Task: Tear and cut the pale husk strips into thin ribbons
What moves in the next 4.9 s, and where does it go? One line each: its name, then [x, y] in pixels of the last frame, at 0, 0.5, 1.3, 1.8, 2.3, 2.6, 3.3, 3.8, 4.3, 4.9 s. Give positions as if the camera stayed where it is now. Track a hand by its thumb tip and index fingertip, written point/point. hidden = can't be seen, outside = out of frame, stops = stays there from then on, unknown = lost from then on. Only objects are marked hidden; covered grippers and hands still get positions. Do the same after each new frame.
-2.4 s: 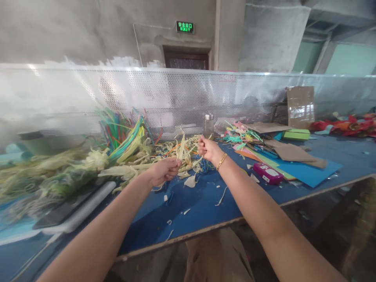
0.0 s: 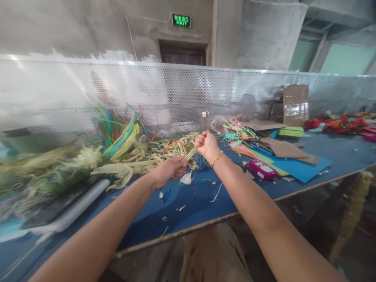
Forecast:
pale husk strip bunch: [190, 154] [171, 144] [170, 154] [166, 142] [167, 144] [168, 143] [166, 144] [166, 144] [165, 145] [164, 146]
left hand: [191, 163]/[183, 167] [174, 154]/[169, 158] [164, 155]/[159, 162] [173, 148]/[174, 150] [165, 145]/[166, 147] [165, 145]/[167, 144] [166, 145]/[166, 151] [167, 147]/[165, 154] [165, 146]/[161, 154] [162, 145]/[158, 153]
right hand: [203, 132]/[205, 136] [220, 125]/[215, 124] [176, 149]/[183, 155] [173, 143]/[175, 153] [168, 149]/[167, 156] [169, 148]/[168, 156] [170, 150]/[173, 159] [170, 151]/[173, 159] [169, 151]/[172, 161] [170, 153]/[172, 163]

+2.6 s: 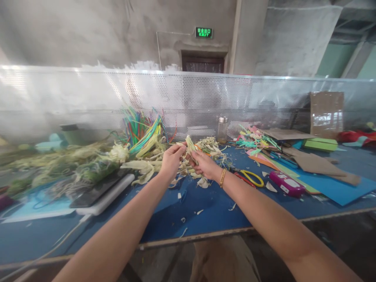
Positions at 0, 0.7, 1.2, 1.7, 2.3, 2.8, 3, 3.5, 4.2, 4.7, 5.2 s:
pale husk strip bunch: [190, 146] [188, 146] [188, 147] [187, 147] [186, 149] [186, 148] [185, 147] [186, 149] [187, 150] [174, 149] [186, 138]
left hand: [187, 148]/[188, 147] [188, 148]/[187, 154] [189, 149]/[186, 156] [187, 149]/[183, 156] [185, 147]/[181, 155] [187, 148]/[182, 155] [186, 148]/[182, 156] [188, 148]/[186, 154] [191, 148]/[188, 153] [165, 139]/[164, 142] [193, 151]/[194, 154]
right hand: [191, 151]/[188, 159] [191, 153]/[193, 162] [191, 154]/[193, 162] [190, 154]/[192, 164] [191, 156]/[192, 165] [190, 157]/[192, 164] [190, 154]/[193, 163] [191, 156]/[194, 164] [188, 154]/[186, 162] [188, 159]/[188, 167] [193, 149]/[194, 156]

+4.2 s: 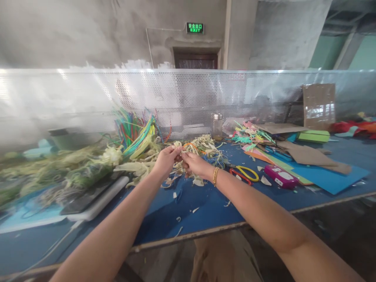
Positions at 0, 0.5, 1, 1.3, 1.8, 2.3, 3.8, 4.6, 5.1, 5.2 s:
pale husk strip bunch: [179, 149] [167, 149] [178, 136] [177, 138] [158, 136] [151, 135] [162, 131] [150, 131] [173, 136] [174, 137]
left hand: [183, 146]/[181, 151] [157, 139]/[156, 142] [185, 150]/[187, 153] [186, 150]/[188, 151] [166, 144]/[165, 142] [162, 143]/[163, 140] [170, 143]/[171, 143] [159, 139]/[159, 138] [175, 149]/[177, 149] [176, 149]/[178, 149]
right hand: [181, 152]/[179, 161] [181, 158]/[181, 166] [186, 148]/[187, 155] [185, 150]/[188, 156] [184, 151]/[186, 158] [211, 140]/[210, 141] [200, 126]/[201, 126] [203, 151]/[204, 157] [219, 156]/[219, 150] [231, 164]/[233, 159]

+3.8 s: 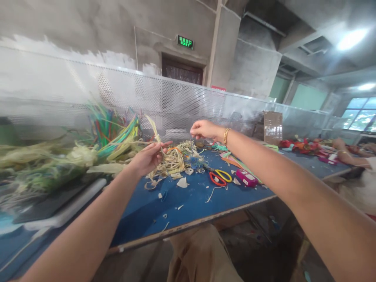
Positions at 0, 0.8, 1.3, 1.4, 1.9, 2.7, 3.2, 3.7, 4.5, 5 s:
pale husk strip bunch: [156, 135] [142, 134] [165, 140] stops
red and yellow scissors: [217, 175] [217, 175] [217, 175] [217, 175] [226, 168] [227, 139] [214, 180] [193, 188] [203, 171] [209, 166]
left hand: [162, 147]/[163, 146] [150, 142]/[150, 141] [166, 152]/[168, 152] [166, 152]/[169, 153] [166, 153]/[168, 152] [167, 153]/[170, 152] [166, 152]/[169, 153] stops
right hand: [191, 134]/[191, 134] [189, 155]/[189, 161] [202, 161]/[203, 155] [212, 167]/[214, 163] [225, 172]/[223, 167] [230, 142]/[232, 131] [216, 162]/[208, 179] [195, 172]/[185, 189] [205, 157]/[194, 169] [206, 156]/[202, 163]

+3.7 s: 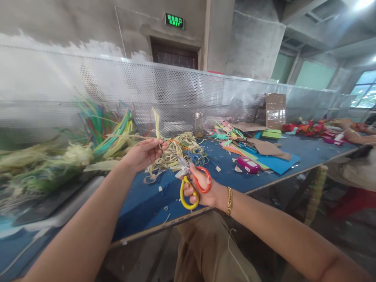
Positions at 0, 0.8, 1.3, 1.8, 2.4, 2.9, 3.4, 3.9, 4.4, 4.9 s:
pale husk strip bunch: [157, 130] [158, 130] [158, 130] [163, 134] [165, 137] [168, 141] [172, 140] [172, 141] [177, 140] [178, 139]
red and yellow scissors: [190, 179] [199, 162] [206, 156] [217, 167] [221, 163] stops
left hand: [159, 143]/[162, 143] [161, 144]/[162, 146] [160, 144]/[161, 146] [163, 148]/[166, 148] [165, 149]/[167, 149] [168, 151]/[171, 152] [172, 154]/[171, 154] [173, 156]/[171, 157] stops
right hand: [192, 163]/[183, 181] [202, 147]/[191, 160] [203, 145]/[200, 153] [208, 157]/[212, 158] [177, 154]/[179, 159] [180, 152]/[183, 157] [167, 150]/[174, 157] [163, 153]/[167, 153] [171, 148]/[173, 152] [172, 147]/[176, 152]

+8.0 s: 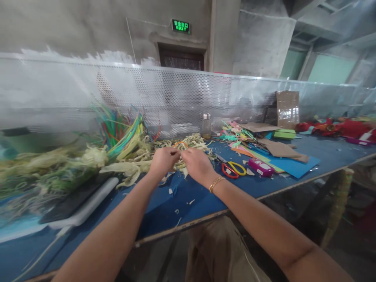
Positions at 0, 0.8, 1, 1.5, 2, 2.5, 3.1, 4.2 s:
pale husk strip bunch: [180, 154] [196, 158] [188, 151] [183, 154] [187, 151] [189, 141] [194, 141] [193, 154]
left hand: [181, 154]/[180, 158] [188, 157]/[189, 159] [184, 153]/[183, 157] [183, 153]/[181, 156] [187, 159]/[187, 162] [184, 153]/[183, 154] [187, 153]/[186, 154] [191, 166]/[191, 164]
right hand: [185, 157]/[184, 161] [191, 154]/[190, 156] [201, 140]/[199, 140] [186, 159]/[184, 161] [187, 150]/[187, 153] [189, 163]/[186, 156] [187, 153]/[188, 156] [191, 158]/[194, 161]

